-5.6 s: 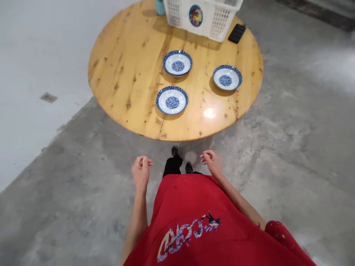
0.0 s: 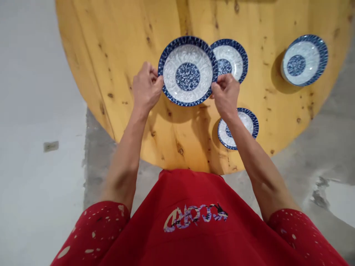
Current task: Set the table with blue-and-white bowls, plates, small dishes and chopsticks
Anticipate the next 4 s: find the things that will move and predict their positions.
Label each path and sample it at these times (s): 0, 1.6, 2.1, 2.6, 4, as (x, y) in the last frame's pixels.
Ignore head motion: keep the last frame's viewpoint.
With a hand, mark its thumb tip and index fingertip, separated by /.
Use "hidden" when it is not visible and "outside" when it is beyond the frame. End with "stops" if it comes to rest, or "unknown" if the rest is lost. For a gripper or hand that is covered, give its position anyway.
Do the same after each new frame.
blue-and-white plate: (187, 72) (147, 102) (148, 101) (147, 102) (148, 105)
blue-and-white plate: (229, 62) (229, 62) (229, 62) (229, 62) (224, 69)
left hand: (160, 79)/(157, 79) (127, 102)/(129, 109) unknown
right hand: (207, 84)/(206, 86) (165, 108)/(167, 108) (165, 112)/(165, 115) (164, 114)/(165, 116) (227, 89)/(231, 91)

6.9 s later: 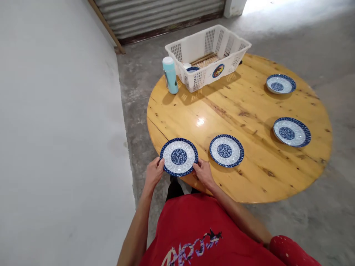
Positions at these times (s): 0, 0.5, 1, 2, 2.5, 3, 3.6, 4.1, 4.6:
blue-and-white plate: (179, 157) (176, 125) (174, 114) (175, 111) (177, 112) (178, 112) (177, 111) hidden hidden
left hand: (164, 160)/(162, 167) (163, 122)/(158, 125) (164, 108)/(159, 110) (168, 103)/(165, 106) (170, 103)/(166, 105) (163, 101)/(165, 105) (166, 107)/(167, 109) unknown
right hand: (194, 164)/(193, 167) (183, 135)/(182, 136) (178, 126)/(177, 125) (175, 122)/(175, 123) (176, 122)/(175, 123) (179, 126)/(179, 129) (173, 138)/(173, 137) stops

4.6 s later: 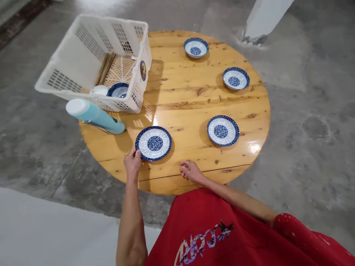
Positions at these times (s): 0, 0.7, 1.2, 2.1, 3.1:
right hand: (182, 169)/(180, 166) (186, 171)/(183, 168) (192, 173)/(190, 171) (228, 177)/(225, 176) (296, 205)/(286, 200)

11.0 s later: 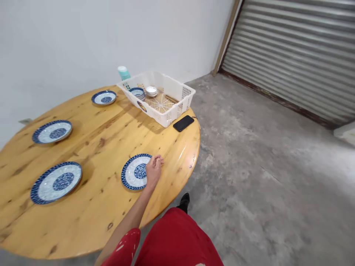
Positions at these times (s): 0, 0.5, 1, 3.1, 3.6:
left hand: (159, 159)/(160, 157) (164, 151)/(165, 152) (169, 150)/(167, 152) (137, 93)/(137, 97) (137, 94)/(136, 97)

